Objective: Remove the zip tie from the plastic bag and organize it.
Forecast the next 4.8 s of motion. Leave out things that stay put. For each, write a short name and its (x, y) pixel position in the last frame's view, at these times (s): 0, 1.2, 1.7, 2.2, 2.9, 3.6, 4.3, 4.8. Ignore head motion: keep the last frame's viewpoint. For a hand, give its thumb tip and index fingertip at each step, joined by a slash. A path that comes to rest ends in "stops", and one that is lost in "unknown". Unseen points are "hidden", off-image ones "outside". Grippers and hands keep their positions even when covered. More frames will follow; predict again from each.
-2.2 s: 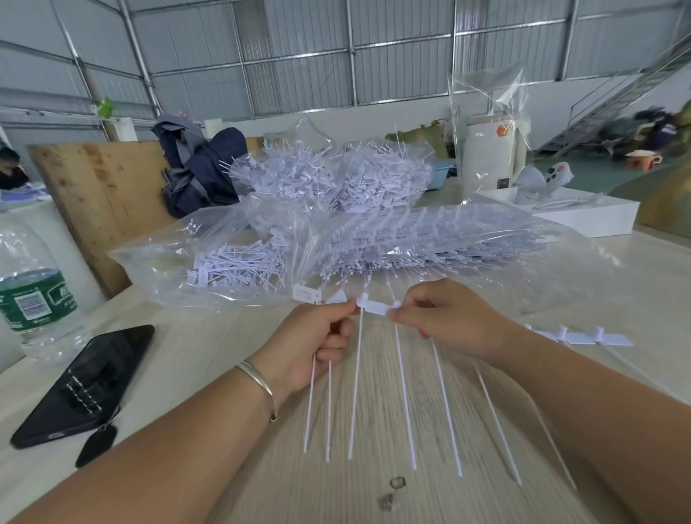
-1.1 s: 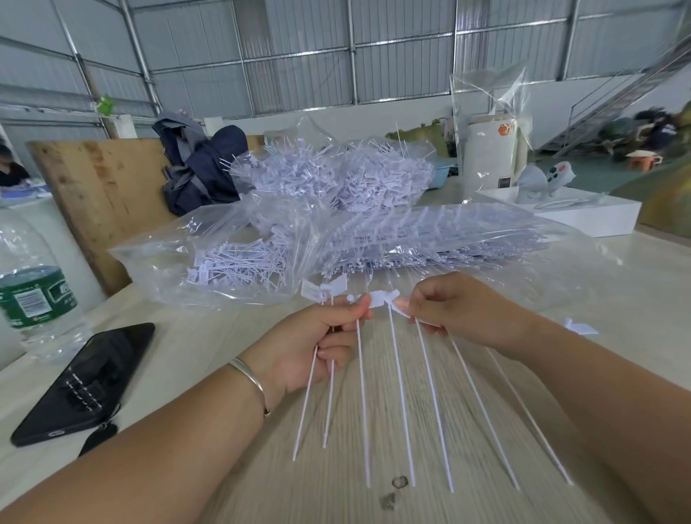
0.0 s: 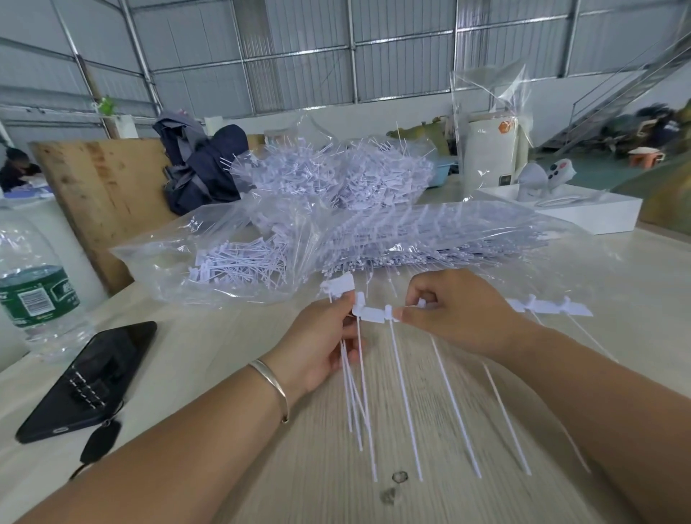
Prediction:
strip of white zip ties: (426, 335) (422, 314) (399, 337) (412, 334) (411, 332) (414, 335) (418, 339) (413, 327)
bundle of white zip ties: (343, 340) (327, 337) (334, 333) (332, 343) (330, 345) (339, 345) (338, 350) (339, 345)
left hand: (356, 291)/(366, 305) (367, 290)/(345, 295) (365, 296)/(366, 296) (371, 288)/(353, 304) (377, 311)/(367, 317) (388, 302)/(387, 311) (389, 335)/(373, 335) (375, 296)/(367, 309)
right hand: (390, 308)/(411, 311) (397, 274)/(447, 307) (383, 285)/(415, 311) (393, 288)/(430, 302) (404, 294)/(415, 315) (378, 288)/(381, 315) (414, 294)/(444, 308) (404, 293)/(422, 307)

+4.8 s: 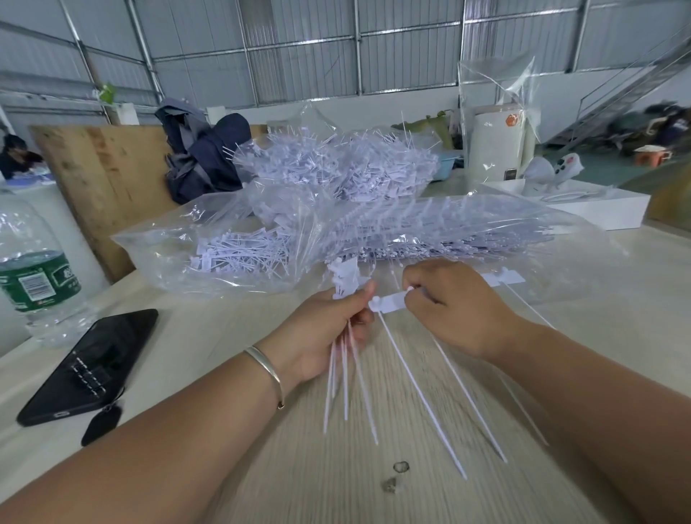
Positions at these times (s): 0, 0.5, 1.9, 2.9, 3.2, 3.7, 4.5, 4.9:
strip of white zip ties: (416, 319) (407, 319) (402, 321) (409, 317) (423, 310) (418, 322) (404, 318) (400, 324)
bundle of white zip ties: (341, 335) (333, 335) (329, 336) (332, 338) (328, 336) (330, 338) (323, 339) (332, 340)
left hand: (377, 287)/(369, 300) (381, 293)/(357, 299) (373, 267)/(355, 298) (377, 282)/(380, 297) (367, 281)/(350, 295) (362, 296)/(352, 298) (378, 287)/(364, 298) (385, 292)/(388, 306)
right hand: (407, 285)/(425, 298) (404, 270)/(418, 286) (399, 290)/(412, 304) (386, 276)/(407, 305) (393, 283)/(420, 296) (386, 298)/(418, 298) (404, 279)/(416, 290) (390, 290)/(387, 304)

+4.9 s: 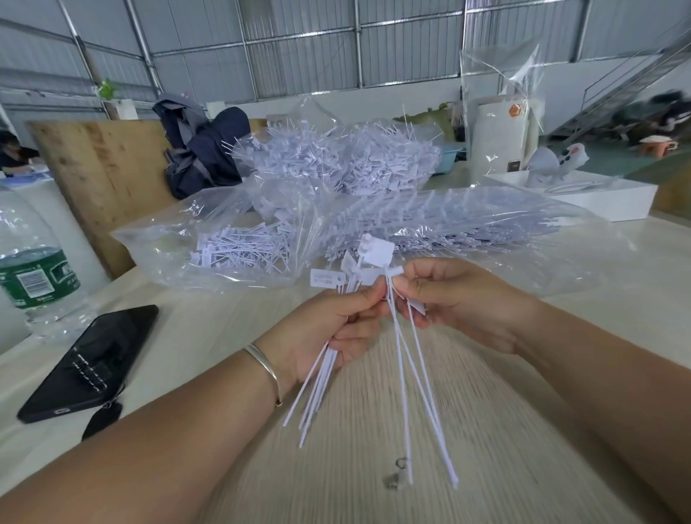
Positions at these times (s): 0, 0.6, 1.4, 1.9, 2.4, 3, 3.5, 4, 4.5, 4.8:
strip of white zip ties: (402, 319) (415, 321) (414, 315) (396, 297) (401, 313) (391, 297) (415, 295) (427, 282) (389, 279) hidden
bundle of white zip ties: (333, 335) (333, 335) (334, 331) (330, 330) (345, 335) (336, 332) (331, 332) (320, 331) (348, 336) (344, 323)
left hand: (387, 286)/(390, 301) (387, 306)/(355, 306) (363, 257)/(369, 301) (375, 277)/(377, 291) (405, 289)/(397, 313) (379, 266)/(373, 285) (375, 271)/(365, 291) (370, 288)/(345, 288) (389, 271)/(385, 293) (391, 259)/(363, 288)
right hand: (392, 284)/(388, 298) (414, 299)/(397, 300) (412, 274)/(404, 280) (405, 270)/(407, 269) (400, 289)/(384, 301) (413, 261)/(385, 263) (404, 280)/(418, 289) (415, 259)/(420, 265) (394, 278)/(399, 280) (382, 286)/(376, 283)

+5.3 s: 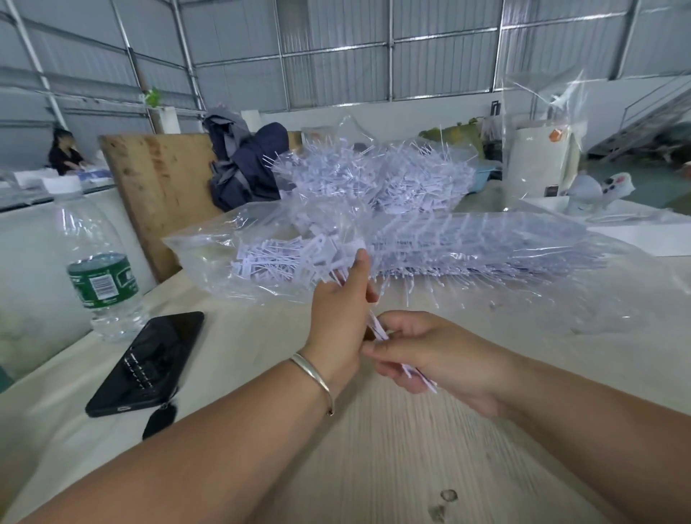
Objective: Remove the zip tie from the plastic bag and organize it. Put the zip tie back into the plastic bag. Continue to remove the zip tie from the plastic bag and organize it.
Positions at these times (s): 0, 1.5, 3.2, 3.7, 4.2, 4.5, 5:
clear plastic bag of zip tie strips: (486, 246) (486, 246) (504, 239) (495, 240) (493, 246) (499, 251) (510, 262)
strip of white zip ties: hidden hidden hidden hidden (456, 281) (467, 311) (481, 342)
left hand: (363, 246)/(373, 287) (313, 279)/(323, 276) (390, 215)/(398, 219) (397, 235)/(400, 241) (399, 258)/(411, 257) (400, 267)/(405, 272) (396, 283)/(391, 274)
right hand: (364, 349)/(374, 356) (285, 238)/(296, 243) (450, 242)/(453, 244) (439, 265)/(431, 249) (441, 263)/(439, 251) (460, 302)/(464, 301) (451, 316)/(512, 325)

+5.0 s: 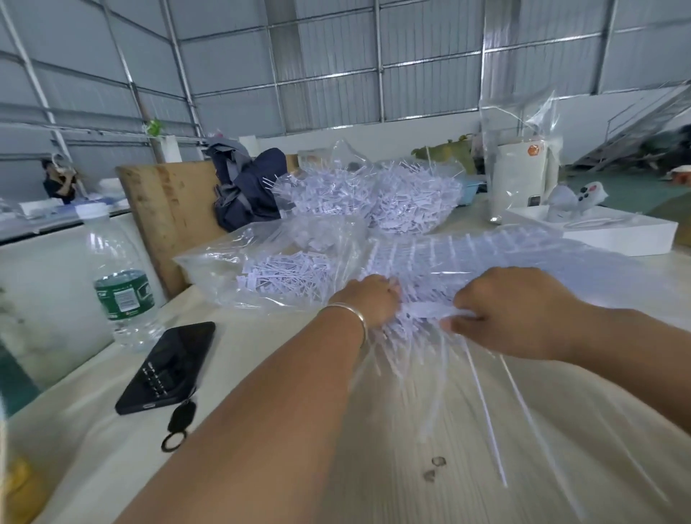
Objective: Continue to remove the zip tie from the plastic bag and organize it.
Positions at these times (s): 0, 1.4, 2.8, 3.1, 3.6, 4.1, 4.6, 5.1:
strip of white zip ties: (459, 330) (477, 396) (506, 343) (498, 343) (493, 342) (481, 329) (489, 350) (491, 336)
left hand: (388, 287)/(384, 280) (419, 296)/(435, 304) (402, 309)/(394, 330) (399, 306)/(387, 320) (417, 313)/(403, 318) (400, 292)/(392, 295) (390, 324)/(378, 334) (387, 289)/(361, 309)
right hand: (433, 309)/(484, 312) (428, 357)/(461, 387) (430, 300)/(449, 320) (423, 301)/(432, 312) (422, 306)/(446, 333) (433, 298)/(423, 292) (423, 336)/(422, 327) (432, 323)/(437, 319)

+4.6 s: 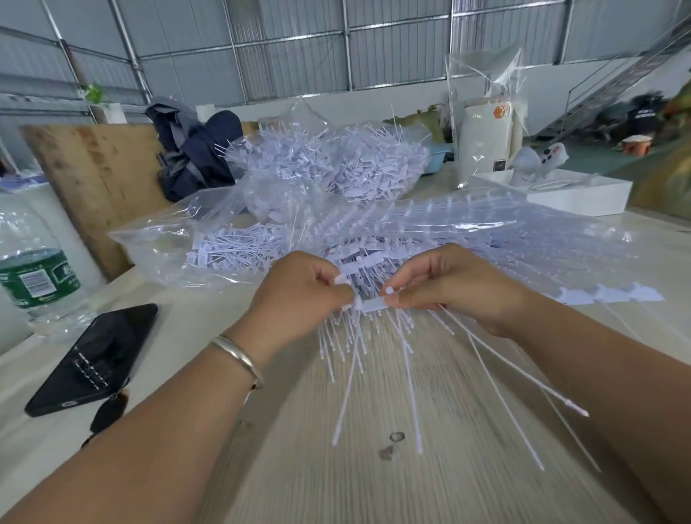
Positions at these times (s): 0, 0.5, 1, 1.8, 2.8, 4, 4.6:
strip of white zip ties: (453, 316) (455, 300) (444, 302) (439, 298) (428, 289) (448, 285) (443, 306)
small bunch of white zip ties: hidden (318, 275) (327, 283) (335, 295) (306, 293) (314, 303) (344, 324)
left hand: (350, 294)/(337, 305) (346, 256)/(316, 279) (363, 249)/(363, 271) (369, 261)/(355, 271) (357, 261)/(342, 262) (346, 254)/(330, 266) (357, 280)/(353, 286)
right hand: (384, 304)/(384, 295) (393, 289)/(399, 285) (404, 270)/(399, 269) (392, 255)/(428, 286) (400, 247)/(430, 264) (394, 245)/(439, 265) (377, 296)/(422, 296)

